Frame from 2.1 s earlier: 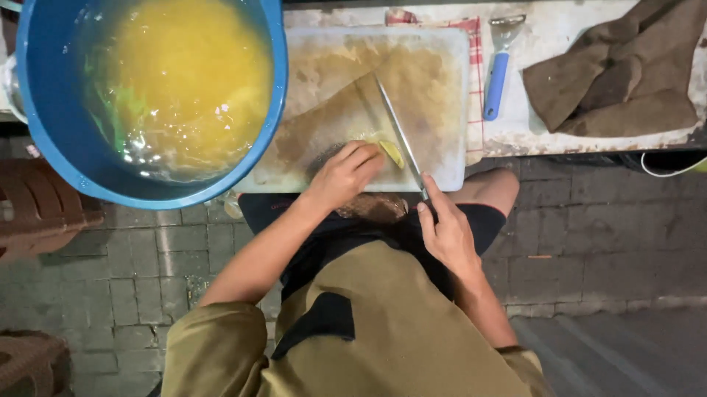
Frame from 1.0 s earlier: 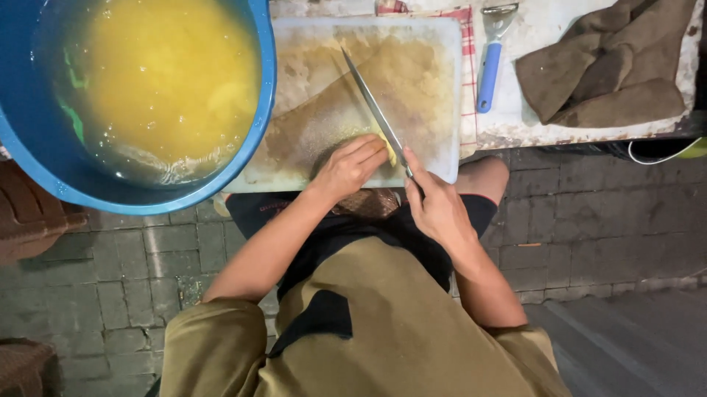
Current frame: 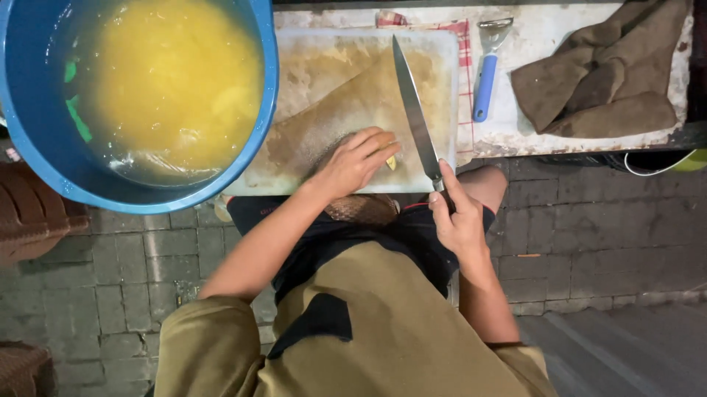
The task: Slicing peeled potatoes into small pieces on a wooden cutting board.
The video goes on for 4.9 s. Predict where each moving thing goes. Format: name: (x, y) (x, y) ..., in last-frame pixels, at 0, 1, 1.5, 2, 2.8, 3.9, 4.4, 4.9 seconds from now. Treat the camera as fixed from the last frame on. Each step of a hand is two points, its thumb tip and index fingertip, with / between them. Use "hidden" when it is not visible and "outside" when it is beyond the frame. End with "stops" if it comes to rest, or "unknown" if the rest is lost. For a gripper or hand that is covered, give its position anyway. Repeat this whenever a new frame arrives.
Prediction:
large kitchen knife: (422, 135) (385, 122) (377, 130) (371, 127) (362, 132) (441, 184) (393, 153) (320, 189)
left hand: (387, 156)/(398, 145) (375, 162)/(378, 161) (376, 159)/(379, 160) (376, 158)/(378, 161) (369, 163)/(368, 168) (362, 123)/(361, 99) (416, 144)/(386, 110) (143, 12)/(161, 4)
right hand: (437, 195)/(443, 165) (406, 178)/(402, 142) (390, 186)/(392, 147) (382, 180)/(384, 141) (371, 189)/(376, 151) (460, 234)/(460, 209) (399, 209)/(402, 182) (354, 244)/(345, 210)

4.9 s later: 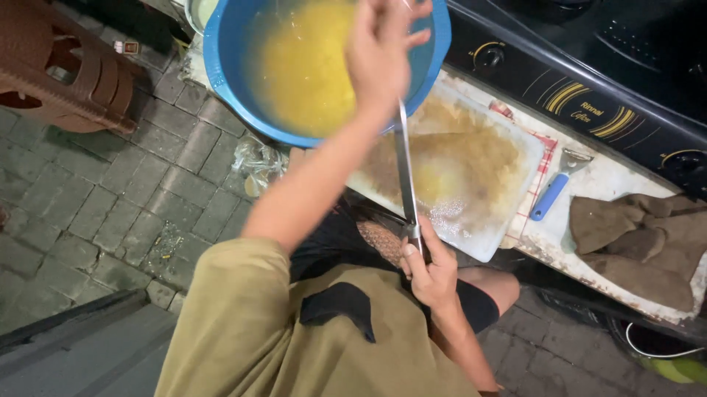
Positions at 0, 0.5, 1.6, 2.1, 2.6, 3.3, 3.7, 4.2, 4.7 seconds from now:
large kitchen knife: (408, 187) (468, 197) (485, 212) (469, 207) (463, 196) (459, 195) (492, 198) (471, 199) (475, 183)
peeled potato slice: hidden hidden (463, 188) (456, 198) hidden hidden (459, 199) (450, 201) (453, 200)
left hand: (400, 0)/(406, 3) (379, 89)/(371, 89) (465, 208)/(463, 205) (454, 209)/(452, 210) (459, 204)/(455, 206) (453, 203)/(449, 205) (453, 199)/(469, 190) (447, 208)/(446, 200) (451, 206)/(449, 198)
right hand: (410, 245)/(417, 214) (459, 255)/(474, 230) (477, 258)/(496, 233) (463, 259)/(474, 229) (453, 246)/(464, 219) (450, 251)/(462, 223) (479, 249)/(498, 223) (463, 248)/(474, 221) (469, 229)/(479, 200)

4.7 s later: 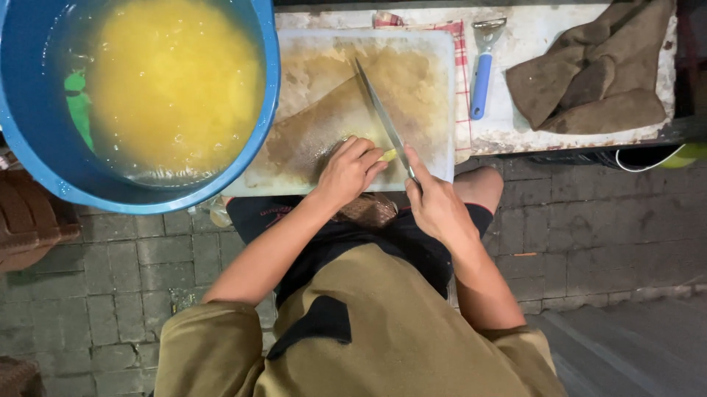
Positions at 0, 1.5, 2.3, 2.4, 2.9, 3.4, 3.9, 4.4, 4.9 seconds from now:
large kitchen knife: (392, 135) (375, 130) (369, 132) (367, 127) (363, 127) (360, 127) (371, 130) (420, 162) (379, 160)
left hand: (386, 163)/(381, 155) (374, 160)/(374, 156) (368, 165)/(366, 155) (368, 163)/(368, 156) (366, 161)/(369, 157) (363, 160)/(367, 159) (364, 156)/(365, 154) (405, 146)/(387, 112) (382, 131)/(359, 98)
right hand: (410, 185)/(406, 149) (390, 191)/(391, 152) (382, 191)/(383, 150) (379, 188)/(382, 152) (374, 186)/(375, 147) (373, 183)/(373, 141) (386, 185)/(394, 150) (430, 199)/(428, 185) (383, 206)/(383, 186)

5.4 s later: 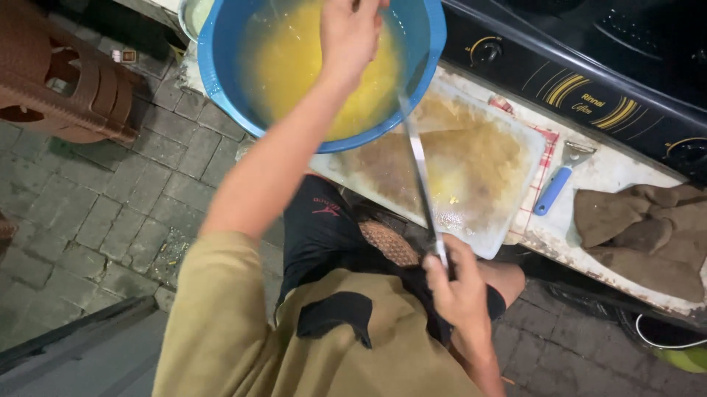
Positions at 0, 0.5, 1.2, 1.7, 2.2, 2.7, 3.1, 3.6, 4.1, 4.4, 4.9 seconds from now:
large kitchen knife: (424, 187) (497, 231) (454, 227) (477, 189) (486, 217) (492, 214) (491, 219) (460, 208) (457, 209) (454, 206) (458, 183)
long peeled potato slice: hidden hidden hidden hidden (383, 66) (428, 31) (452, 197) (451, 193) (454, 189) stops
left hand: outside/(383, 10) (379, 66)/(383, 25) (456, 189)/(460, 191) (353, 76)/(353, 81) (361, 70)/(373, 65) (401, 29)/(410, 25) (448, 190)/(453, 191) (446, 204)/(448, 196) stops
right hand: (432, 261)/(440, 238) (490, 273)/(498, 260) (457, 269)/(458, 254) (472, 240)/(482, 224) (472, 256)/(484, 248) (477, 257)/(490, 246) (479, 263)/(489, 249) (455, 256)/(465, 234) (453, 255)/(462, 232) (450, 254)/(457, 243) (453, 215)/(460, 224)

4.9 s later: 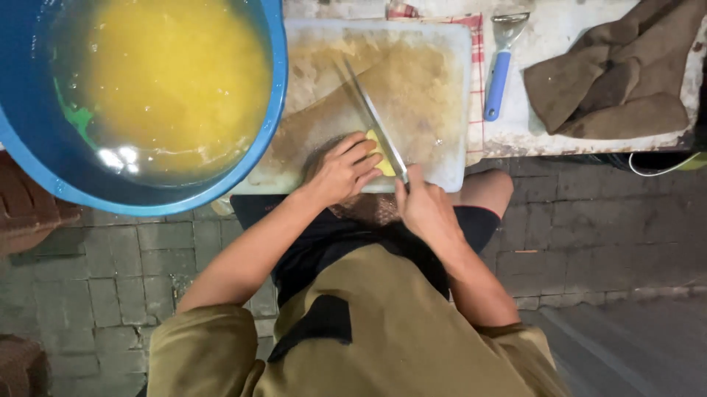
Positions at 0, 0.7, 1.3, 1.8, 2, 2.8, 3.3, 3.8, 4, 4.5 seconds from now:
large kitchen knife: (388, 143) (390, 165) (398, 170) (386, 170) (382, 157) (387, 175) (411, 165) (447, 175) (438, 174) (419, 175)
long peeled potato slice: (380, 154) (379, 157) (378, 160) (375, 159) (383, 151) (380, 157) (383, 159) (398, 160) (392, 161) (386, 163)
left hand: (382, 172)/(381, 157) (382, 170)/(380, 159) (382, 175)/(379, 163) (382, 171)/(377, 162) (384, 170)/(377, 160) (374, 169)/(373, 167) (373, 168)/(374, 156) (394, 176)/(393, 153) (384, 176)/(372, 144) (381, 174)/(375, 157)
right hand: (396, 183)/(409, 185) (407, 218)/(416, 220) (412, 213)/(421, 213) (407, 221)/(417, 222) (399, 206)/(409, 207) (406, 222)/(416, 222) (424, 212)/(420, 214) (444, 223)/(452, 227) (438, 224)/(447, 225) (421, 223)/(429, 217)

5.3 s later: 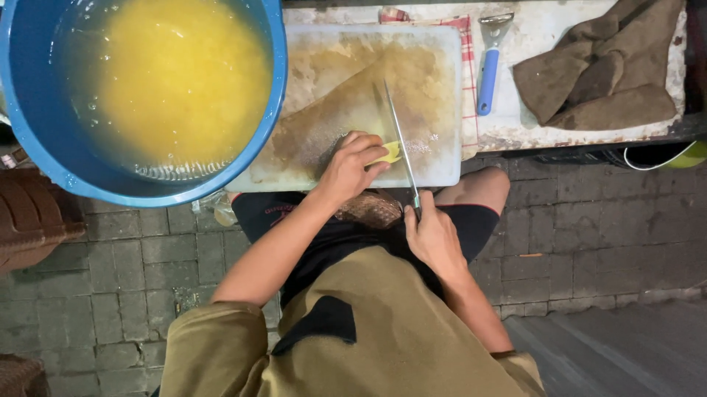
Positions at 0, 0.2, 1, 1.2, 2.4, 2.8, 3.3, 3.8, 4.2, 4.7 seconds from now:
large kitchen knife: (407, 163) (411, 156) (394, 134) (394, 133) (386, 134) (381, 131) (379, 136) (378, 139) (378, 144) (374, 138)
left hand: (388, 165)/(389, 154) (387, 165)/(389, 155) (390, 160)/(388, 154) (390, 162)/(390, 153) (383, 163)/(385, 154) (383, 164)/(384, 152) (376, 161)/(377, 155) (377, 160)/(376, 154) (365, 161)/(363, 151) (367, 162)/(367, 155)
right hand: (409, 210)/(417, 207) (415, 200)/(422, 198) (398, 178)/(409, 178) (403, 172)/(411, 173) (390, 172)/(400, 172) (384, 176)/(397, 173) (381, 184)/(392, 185) (382, 187)/(392, 186) (382, 187)/(392, 185) (379, 180)/(391, 177)

